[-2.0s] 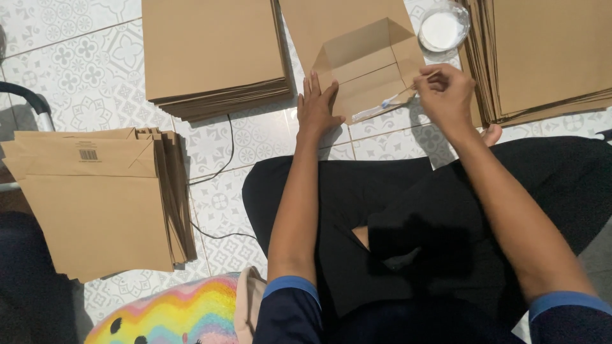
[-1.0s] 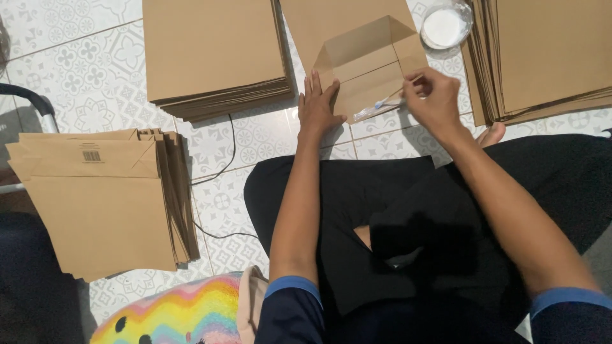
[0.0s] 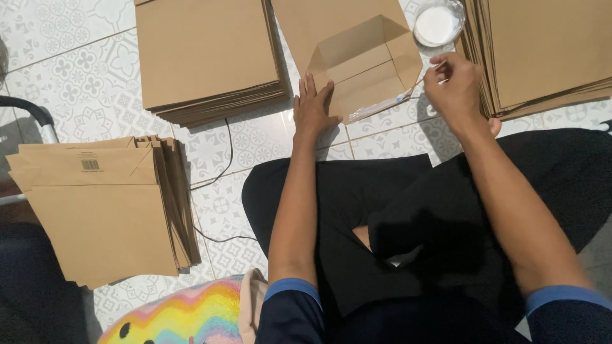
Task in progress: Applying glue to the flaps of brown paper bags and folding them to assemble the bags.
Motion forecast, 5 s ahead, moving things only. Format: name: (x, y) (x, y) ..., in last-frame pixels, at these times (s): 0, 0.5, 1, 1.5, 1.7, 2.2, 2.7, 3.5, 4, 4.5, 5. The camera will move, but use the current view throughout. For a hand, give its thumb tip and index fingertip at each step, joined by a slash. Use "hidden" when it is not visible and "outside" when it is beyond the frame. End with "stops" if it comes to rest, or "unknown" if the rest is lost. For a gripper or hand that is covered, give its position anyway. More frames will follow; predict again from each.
brown paper bag with open bottom flaps: (345, 36) (356, 57) (357, 60) stops
thin glue brush with blue-white tip: (421, 80) (472, 17) (462, 24) (467, 19) (472, 13) (386, 59) (355, 97) (355, 96) (360, 82) (357, 94) (357, 94)
left hand: (338, 122)/(330, 83) (338, 145)/(333, 138) (328, 127)/(332, 92) (329, 129)/(332, 87) (332, 132)/(336, 91) stops
right hand: (434, 71)/(432, 64) (483, 14)/(484, 7) (466, 24)/(466, 17) (482, 18)/(488, 7) (500, 9)/outside (406, 50)/(410, 31) (362, 95)/(357, 81) (362, 94)/(356, 86) (370, 76)/(371, 57) (365, 90)/(363, 78) (365, 89)/(362, 77)

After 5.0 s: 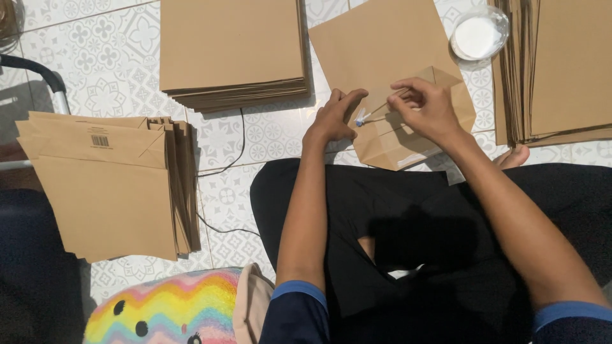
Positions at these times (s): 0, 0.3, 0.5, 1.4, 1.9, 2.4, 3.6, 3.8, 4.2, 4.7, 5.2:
thin glue brush with blue-white tip: (385, 105) (393, 93) (395, 90) (555, 15) (507, 39) (503, 42) (464, 63) (462, 62) (461, 65) (463, 64) (473, 68)
left hand: (349, 139)/(364, 96) (353, 139)/(364, 96) (357, 139)/(363, 97) (392, 120)/(411, 95) (394, 138)/(404, 110) (395, 141)/(405, 111) (391, 138)/(400, 107) stops
right hand: (395, 101)/(393, 88) (400, 92)/(400, 85) (405, 87)/(406, 78) (607, 19)/outside (520, 36)/(523, 30) (514, 39)/(515, 34) (480, 55)/(483, 45) (476, 57)/(480, 46) (476, 57)/(478, 46) (482, 56)/(485, 45) (491, 57)/(491, 49)

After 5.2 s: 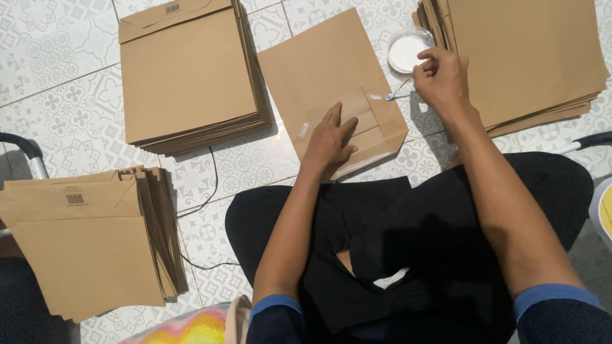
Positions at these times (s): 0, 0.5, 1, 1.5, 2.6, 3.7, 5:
brown paper bag with open bottom flaps: (330, 94) (330, 94) (330, 94) (330, 94) (330, 94) (326, 85) (319, 75)
thin glue brush with blue-white tip: (408, 79) (401, 78) (401, 81) (400, 78) (431, 60) (434, 55) (400, 107)
left hand: (352, 151)/(355, 122) (353, 151)/(356, 122) (353, 151)/(356, 121) (354, 151)/(356, 122) (351, 150)/(354, 122) (380, 148)/(373, 122) (367, 147)/(361, 114)
right hand: (420, 68)/(419, 61) (415, 69)/(419, 55) (414, 71)/(415, 60) (412, 69)/(414, 61) (442, 55)/(446, 40) (443, 54)/(443, 35) (415, 103)/(407, 82)

